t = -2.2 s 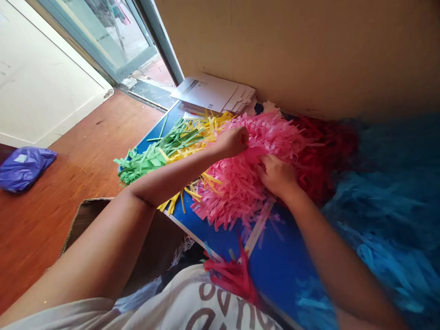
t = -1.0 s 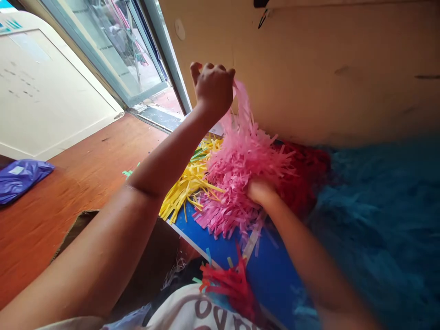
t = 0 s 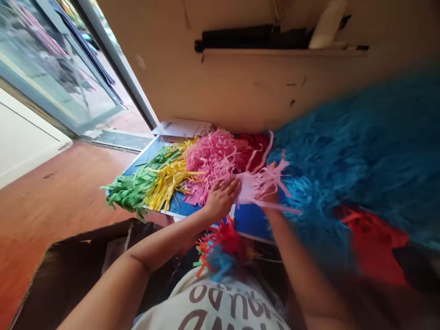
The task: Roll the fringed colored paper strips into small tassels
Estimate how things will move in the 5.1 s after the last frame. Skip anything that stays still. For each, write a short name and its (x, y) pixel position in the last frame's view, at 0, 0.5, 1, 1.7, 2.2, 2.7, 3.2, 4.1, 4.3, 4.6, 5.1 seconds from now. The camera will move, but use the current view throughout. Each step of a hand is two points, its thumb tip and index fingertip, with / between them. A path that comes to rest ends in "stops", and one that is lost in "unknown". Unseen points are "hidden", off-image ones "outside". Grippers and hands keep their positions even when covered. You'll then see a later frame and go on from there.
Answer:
pink fringed paper strip: (256, 186) (257, 200) (256, 204) (256, 202) (254, 203) (260, 203) (258, 201) (254, 198) stops
left hand: (233, 194)/(242, 186) (249, 215)/(252, 206) (245, 211)/(248, 202) (245, 202)/(244, 203) (244, 195)/(240, 200) (249, 194)/(248, 196) (249, 206)/(248, 202) (244, 197)/(242, 198) (244, 196)/(239, 199) (244, 197)/(238, 200) (247, 197)/(247, 200)

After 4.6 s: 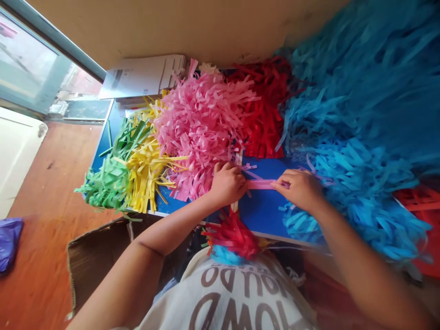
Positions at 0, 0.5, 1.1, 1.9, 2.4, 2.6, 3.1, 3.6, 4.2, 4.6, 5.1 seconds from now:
pink fringed paper strip: (260, 184) (262, 183) (261, 188) (262, 187) (264, 187) (261, 188) (263, 189) (267, 189) (259, 188) (256, 275) (253, 270)
left hand: (249, 183)/(240, 186) (253, 185)/(252, 186) (249, 188)/(249, 189) (247, 184)/(244, 184) (256, 187)/(253, 187) (253, 188)/(252, 187) (247, 187)/(245, 186) (250, 188)/(255, 186) (254, 189)/(258, 189) (255, 254)/(263, 247) (265, 243)/(270, 236)
right hand: (273, 180)/(279, 188) (272, 187)/(271, 189) (274, 189)/(272, 193) (278, 184)/(282, 189) (268, 185)/(270, 187) (270, 187)/(271, 191) (279, 189)/(281, 193) (281, 188)/(284, 193) (265, 189)/(263, 191) (263, 264)/(266, 248) (266, 235)/(271, 230)

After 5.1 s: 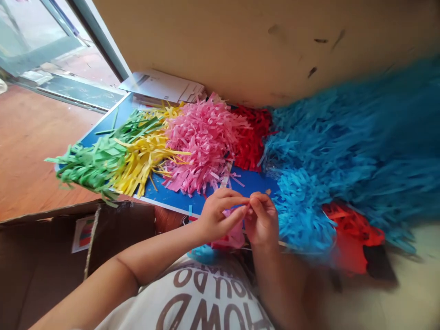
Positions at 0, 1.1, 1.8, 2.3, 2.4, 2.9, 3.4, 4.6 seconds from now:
pink fringed paper strip: (237, 227) (214, 221) (213, 226) (211, 228) (211, 228) (219, 222) (237, 217) (240, 231)
left hand: (248, 207)/(252, 204) (239, 198)/(233, 202) (239, 205)/(238, 208) (239, 209)/(239, 211) (239, 210)/(240, 212) (235, 211)/(238, 210) (245, 213)/(248, 215) (256, 219)/(258, 222)
right hand: (250, 200)/(251, 204) (270, 177)/(268, 173) (241, 208)/(243, 206) (242, 209)/(247, 207) (242, 210)/(246, 209) (241, 212)/(242, 207) (251, 214)/(250, 212) (334, 212)/(332, 213)

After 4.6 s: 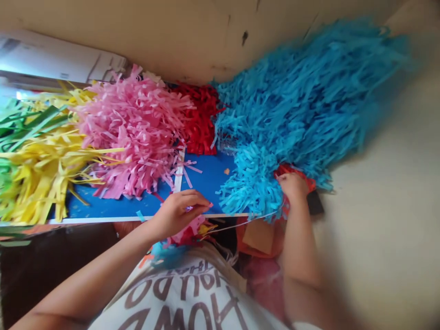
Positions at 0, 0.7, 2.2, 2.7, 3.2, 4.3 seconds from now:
pink fringed paper strip: (192, 223) (187, 229) (154, 210) (172, 231) (180, 235) (180, 235)
yellow fringed paper strip: hidden hidden hidden hidden (62, 152) (37, 136)
thin white string: (251, 221) (206, 221) hidden hidden hidden hidden
left hand: (206, 205)/(210, 207) (194, 211)/(193, 211) (189, 231)/(193, 231) (184, 219)/(188, 205) (91, 173)/(87, 159) outside
right hand: (281, 176)/(280, 177) (198, 209)/(202, 215) unknown

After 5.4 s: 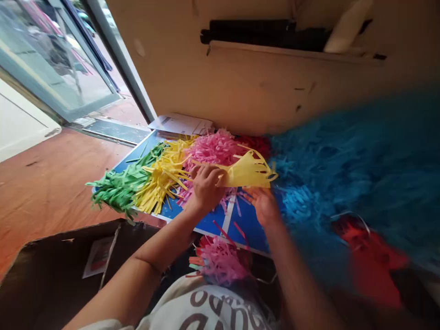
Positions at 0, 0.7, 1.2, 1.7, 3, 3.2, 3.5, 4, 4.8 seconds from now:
yellow fringed paper strip: (242, 172) (235, 186) (260, 209) (253, 217) (261, 219) (261, 220) (258, 216) (255, 215) (255, 215)
left hand: (221, 176)/(224, 175) (225, 182)/(233, 182) (242, 212)/(244, 213) (240, 221)/(241, 222) (248, 213)/(248, 214) (249, 219)/(246, 221) (253, 225)/(248, 218) (244, 213)/(242, 215) (246, 208)/(239, 211)
right hand: (251, 185)/(242, 182) (212, 190)/(214, 188) (289, 219)/(290, 211) (262, 226)/(256, 222) (268, 216)/(274, 217) (270, 220)/(269, 219) (267, 221)/(265, 223) (265, 219)/(265, 223) (266, 215)/(269, 222)

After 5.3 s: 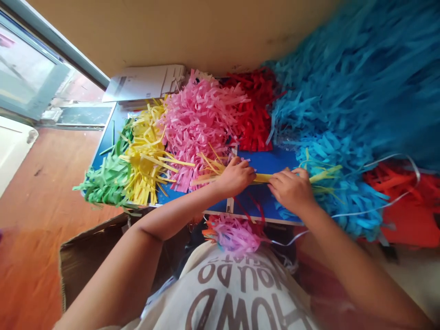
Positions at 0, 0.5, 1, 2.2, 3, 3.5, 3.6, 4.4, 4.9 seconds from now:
yellow fringed paper strip: (262, 178) (258, 176) (258, 178) (258, 174) (258, 180) (255, 178) (256, 175) (231, 231) (223, 227)
left hand: (252, 178)/(251, 179) (250, 176)/(247, 178) (244, 176)/(239, 179) (252, 175)/(248, 177) (242, 177)/(237, 177) (251, 182)/(252, 181) (252, 180)/(251, 180) (229, 203)/(236, 197) (233, 207)/(234, 202)
right hand: (272, 181)/(271, 183) (267, 178)/(267, 179) (273, 176)/(276, 179) (262, 174)/(262, 178) (274, 176)/(276, 180) (262, 178)/(262, 182) (259, 176)/(262, 182) (237, 204)/(238, 206) (232, 197)/(239, 193)

